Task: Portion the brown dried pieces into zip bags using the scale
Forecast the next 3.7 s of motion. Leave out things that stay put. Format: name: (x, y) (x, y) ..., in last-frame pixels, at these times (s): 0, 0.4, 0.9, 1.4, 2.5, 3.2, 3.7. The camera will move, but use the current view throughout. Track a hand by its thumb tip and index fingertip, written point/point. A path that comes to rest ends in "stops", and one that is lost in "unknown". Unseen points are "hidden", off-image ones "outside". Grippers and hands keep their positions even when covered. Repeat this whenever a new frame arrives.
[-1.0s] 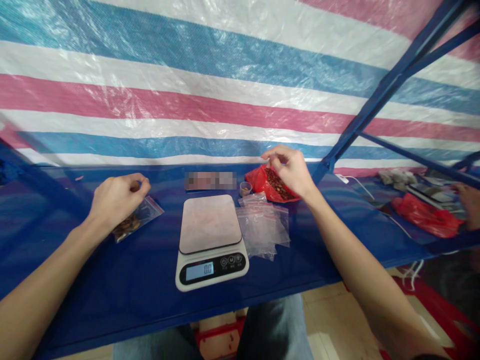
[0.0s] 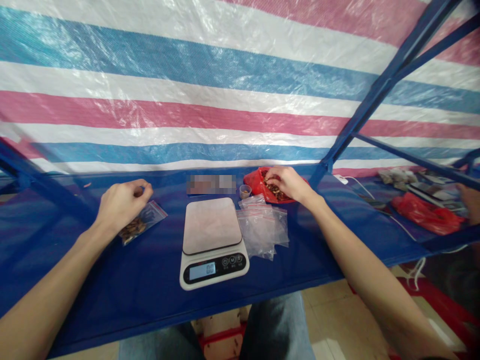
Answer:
left hand: (151, 187)/(149, 193) (152, 187)/(150, 193) (153, 188)/(152, 192) (154, 187)/(152, 192) (156, 188)/(154, 192) (158, 189)/(156, 193) (161, 189)/(158, 194)
right hand: (268, 180)/(267, 183) (249, 181)/(246, 185) (245, 186)/(240, 186) (238, 204)/(238, 204) (270, 191)/(264, 184) (264, 172)/(262, 172) (241, 181)/(242, 180)

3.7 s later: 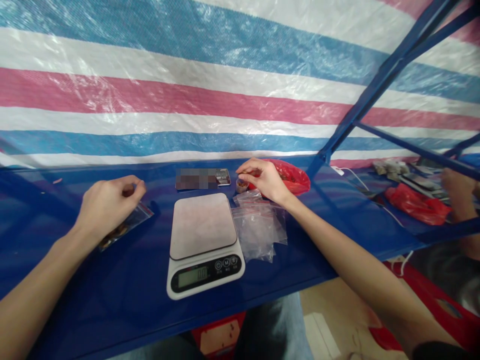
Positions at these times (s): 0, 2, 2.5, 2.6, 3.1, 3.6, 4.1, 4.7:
pile of empty clear zip bags: (259, 226) (259, 226) (261, 238) stops
right hand: (236, 175)/(237, 174) (240, 173)/(238, 178) (258, 210)/(248, 208) (261, 215)/(248, 210) (263, 201)/(252, 200) (254, 186)/(252, 189) (252, 188)/(250, 191) (252, 181)/(246, 182)

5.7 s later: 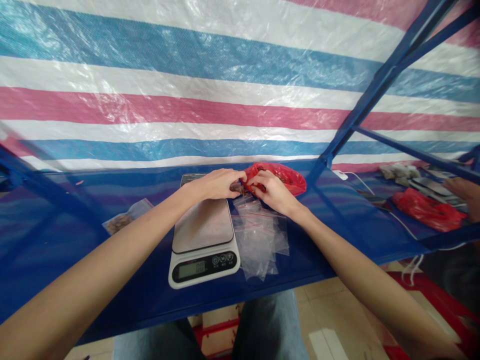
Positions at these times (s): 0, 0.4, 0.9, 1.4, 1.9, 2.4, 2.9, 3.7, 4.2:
small clear plastic cup: (239, 187) (235, 188) (231, 189) stops
left hand: (238, 193)/(241, 188) (235, 193)/(231, 190) (236, 183)/(231, 188) (175, 172)/(175, 182) (164, 186)/(160, 197) (160, 186)/(155, 198) (161, 187)/(155, 199) stops
right hand: (253, 187)/(248, 189) (253, 182)/(244, 185) (249, 191)/(236, 191) (241, 192)/(238, 196) (249, 190)/(244, 193) (238, 178)/(235, 180) (241, 181)/(235, 180) (237, 177)/(234, 180) (248, 184)/(245, 189)

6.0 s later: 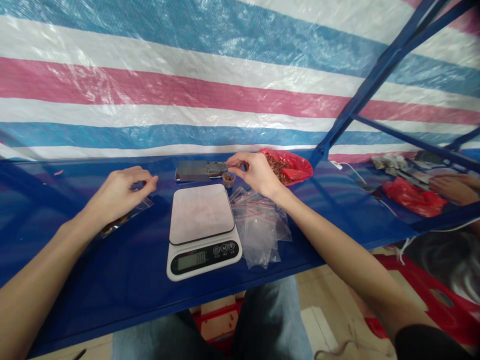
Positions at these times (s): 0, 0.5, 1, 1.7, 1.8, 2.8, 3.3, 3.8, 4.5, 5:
right hand: (231, 168)/(227, 167) (255, 191)/(254, 190) (234, 169)/(229, 165) (265, 181)/(254, 169) (276, 160)/(268, 160) (274, 153)/(271, 153) (225, 169)/(222, 168) (265, 153)/(262, 154) (270, 165)/(267, 164) (233, 172)/(231, 170)

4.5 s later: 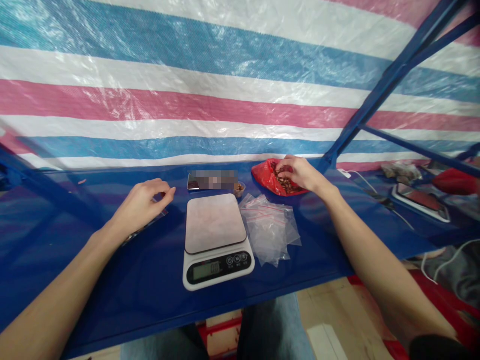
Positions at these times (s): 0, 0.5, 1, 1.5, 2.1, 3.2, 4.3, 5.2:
small clear plastic cup: (239, 189) (239, 189) (239, 189) (239, 189) (239, 189) (239, 189) (217, 211) (218, 213)
right hand: (279, 175)/(276, 174) (245, 183)/(242, 180) (240, 187)/(235, 186) (243, 184)/(239, 186) (248, 181)/(244, 177) (266, 243)/(255, 255) (219, 217)/(210, 183) (252, 229)/(257, 223)

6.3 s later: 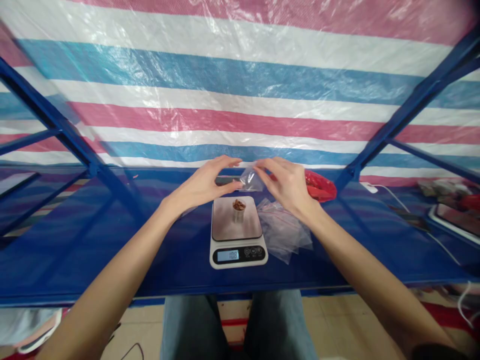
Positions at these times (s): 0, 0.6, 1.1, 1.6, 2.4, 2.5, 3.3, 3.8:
small clear plastic cup: (239, 210) (238, 210) (238, 210) (233, 193) (221, 177) (238, 165) (270, 185) (272, 189)
single clear zip bag: (251, 180) (232, 189) (219, 195) (219, 194) (211, 189) (208, 186) (207, 193) (232, 209)
left hand: (239, 182)/(243, 165) (230, 188)/(240, 186) (221, 190)/(226, 188) (220, 192)/(224, 188) (222, 187)/(220, 182) (222, 183)/(218, 179) (220, 172)/(214, 178) (246, 192)/(234, 187)
right hand: (258, 171)/(254, 172) (229, 205)/(223, 203) (236, 220)/(237, 200) (228, 201)/(234, 186) (225, 178)/(218, 171) (238, 169)/(235, 158) (265, 187)/(274, 191) (242, 193)/(244, 208)

